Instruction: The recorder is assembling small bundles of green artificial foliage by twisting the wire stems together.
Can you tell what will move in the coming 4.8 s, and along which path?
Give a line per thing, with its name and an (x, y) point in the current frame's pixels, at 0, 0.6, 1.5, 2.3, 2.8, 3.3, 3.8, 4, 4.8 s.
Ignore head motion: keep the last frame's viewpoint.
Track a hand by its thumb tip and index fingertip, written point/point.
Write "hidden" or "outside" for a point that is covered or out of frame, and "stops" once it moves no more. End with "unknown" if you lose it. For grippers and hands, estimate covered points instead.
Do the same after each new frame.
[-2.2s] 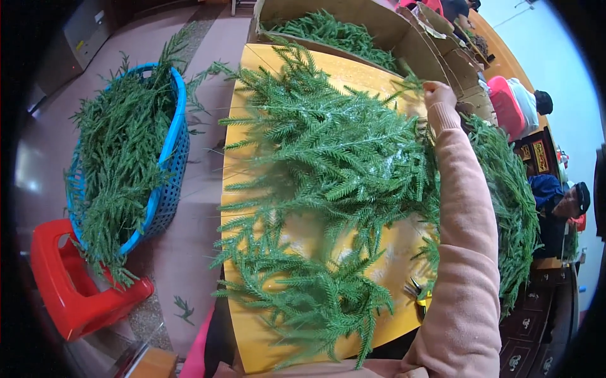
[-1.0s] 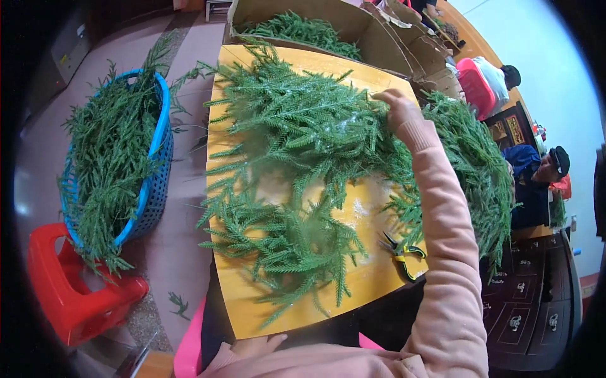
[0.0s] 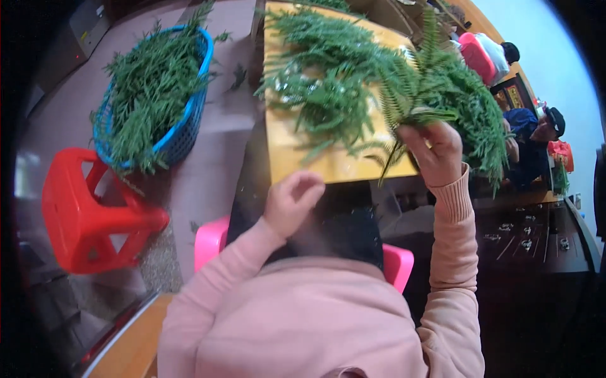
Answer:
green artificial fir sprig: (409, 94) (296, 169) (320, 184) (320, 169) (315, 183) (310, 185) (301, 188) (306, 195) (320, 205)
left hand: (318, 187)/(317, 180) (286, 155)/(290, 154) (306, 164)/(301, 159) (312, 172)/(303, 167) (318, 174)/(316, 177) (314, 172)/(312, 183) (300, 165)/(301, 182) (307, 174)/(306, 187) (326, 171)/(319, 196)
right hand: (402, 130)/(405, 119) (360, 178)/(364, 161) (342, 164)/(335, 162) (334, 168)/(329, 160) (327, 181)/(326, 178) (326, 187)/(323, 182) (313, 184)/(307, 170) (316, 188)/(315, 183) (336, 195)/(331, 189)

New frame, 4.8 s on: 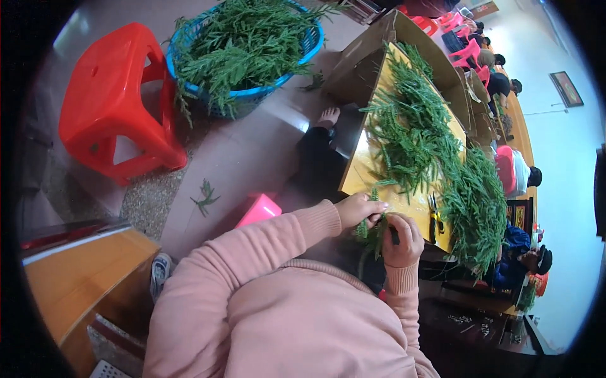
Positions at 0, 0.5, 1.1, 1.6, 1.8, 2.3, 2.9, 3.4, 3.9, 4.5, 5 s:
green artificial fir sprig: (373, 227) (380, 229) (392, 232) (385, 229) (385, 220) (356, 216) (346, 209) (349, 225) (372, 214) (365, 222) (357, 229)
left hand: (391, 203)/(376, 219) (393, 205)/(382, 222) (403, 208)/(397, 221) (394, 221)/(384, 220) (390, 221)/(378, 221) (371, 207)/(359, 209) (361, 213)/(343, 210) (363, 220)/(352, 215) (370, 205)/(380, 198) (366, 210)/(371, 206) (365, 206)/(367, 218)
right hand: (389, 225)/(392, 218) (392, 220)/(398, 216) (400, 226)/(403, 222) (395, 215)/(389, 214) (389, 212)/(382, 206) (380, 206)/(367, 200) (365, 198)/(362, 198) (364, 212)/(365, 210) (374, 218)/(385, 205) (378, 227)/(384, 229) (376, 222)/(386, 206)

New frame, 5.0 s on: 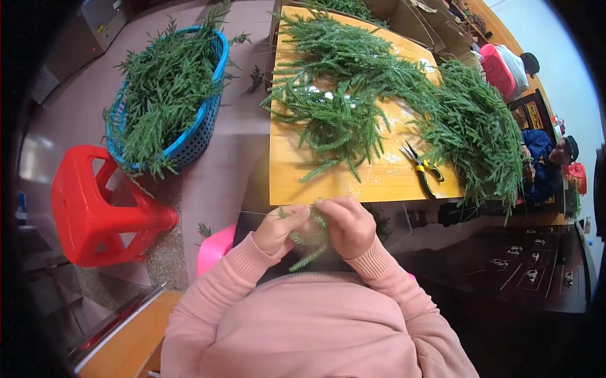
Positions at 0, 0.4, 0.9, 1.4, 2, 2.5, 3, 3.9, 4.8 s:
green artificial fir sprig: (311, 234) (308, 248) (318, 226) (373, 92) (347, 119) hidden hidden hidden hidden
left hand: (305, 209)/(317, 218) (313, 214)/(311, 230) (322, 222)/(305, 220) (306, 205)/(302, 195) (317, 216)/(317, 210) (329, 220)/(328, 212) (325, 227)/(324, 222) (325, 231)/(323, 227) (319, 227)/(317, 224)
right hand: (330, 218)/(328, 200) (332, 229)/(324, 210) (331, 224)/(324, 213) (390, 102)/(389, 88) (405, 130)/(398, 96) (483, 39)/(455, 11) (469, 36)/(445, 8) (445, 57)/(428, 31) outside

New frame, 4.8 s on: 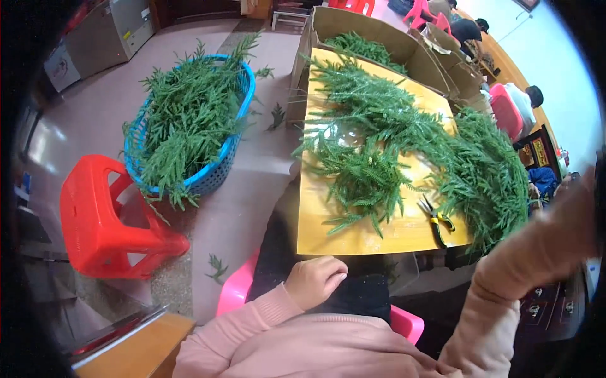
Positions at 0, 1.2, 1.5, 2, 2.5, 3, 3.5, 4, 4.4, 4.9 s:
green artificial fir sprig: hidden (371, 96) (376, 95) (474, 152) (356, 254) (398, 242) (333, 264) (324, 254) (315, 257) (321, 262)
left hand: (343, 275)/(342, 272) (344, 270)/(342, 268) (347, 272)/(344, 269) (347, 264)/(345, 261) (338, 261)/(341, 246) (352, 306)/(358, 306) (337, 255)/(351, 257) (324, 244)/(325, 232) (309, 235)/(306, 222) (312, 238)/(309, 225)
right hand: (526, 63)/(508, 29) (371, 111)/(368, 107) (396, 88)/(395, 84) (505, 139)/(506, 125) (358, 263)/(353, 253) (420, 241)/(422, 232) (357, 290)/(358, 289) (350, 298)/(346, 292) (344, 307)/(337, 301) (367, 257)/(359, 247)

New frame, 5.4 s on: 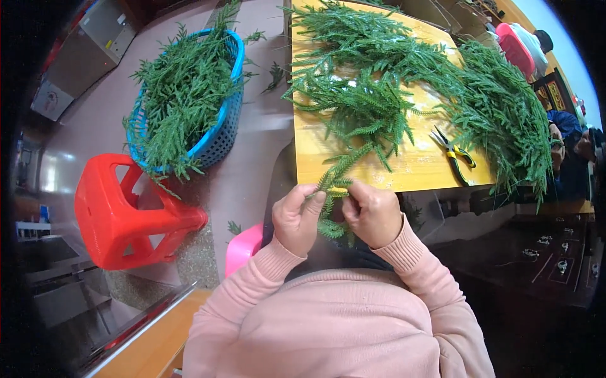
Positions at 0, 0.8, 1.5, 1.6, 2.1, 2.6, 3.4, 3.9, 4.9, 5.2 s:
green artificial fir sprig: (334, 194) (340, 191) (345, 232) (352, 244) (342, 234) (337, 228) (346, 233) (339, 219) (342, 224) (344, 227)
left hand: (320, 195)/(318, 189) (329, 198)/(326, 206) (336, 205)/(327, 212) (344, 219)/(334, 222) (349, 214)/(336, 226) (326, 191)/(330, 223) (350, 218)/(333, 224) (333, 193)/(329, 197) (336, 202)/(342, 210) (346, 207)/(346, 217)
right hand: (351, 195)/(348, 182) (354, 207)/(352, 195) (348, 221)/(359, 213) (356, 228)/(367, 221) (354, 224)/(359, 215) (354, 219)/(347, 205) (347, 216)/(349, 221) (357, 217)/(355, 211) (365, 214)/(354, 200) (363, 220)/(360, 205)

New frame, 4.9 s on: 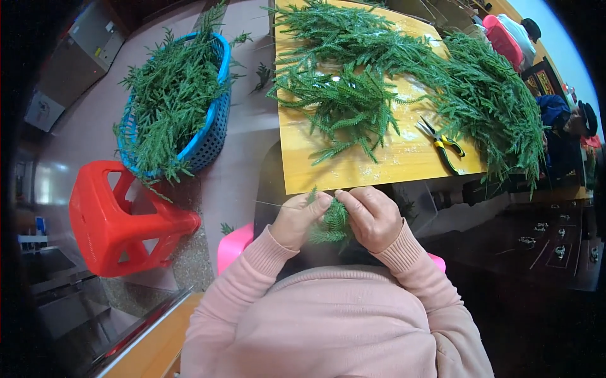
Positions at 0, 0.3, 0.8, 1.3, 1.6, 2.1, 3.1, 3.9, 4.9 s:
green artificial fir sprig: (330, 217) (333, 220) (341, 215) (369, 99) (352, 106) (362, 102) hidden hidden hidden
green artificial fir sprig: hidden hidden hidden hidden hidden (402, 53) (456, 116) (412, 154) (296, 184)
left hand: (324, 196)/(330, 204) (334, 200)/(335, 211) (342, 211)/(330, 205) (336, 202)/(336, 198) (334, 205)/(336, 205) (336, 199)/(339, 203) (338, 204)/(340, 207) (342, 212)/(344, 216) (298, 181)/(300, 171)
right hand: (354, 207)/(342, 192) (352, 213)/(347, 198) (345, 206)/(342, 199) (402, 93)/(402, 89) (380, 112)/(377, 102) (404, 42)/(407, 46) (492, 104)/(485, 102) (440, 130)/(433, 126) (379, 191)/(367, 182)

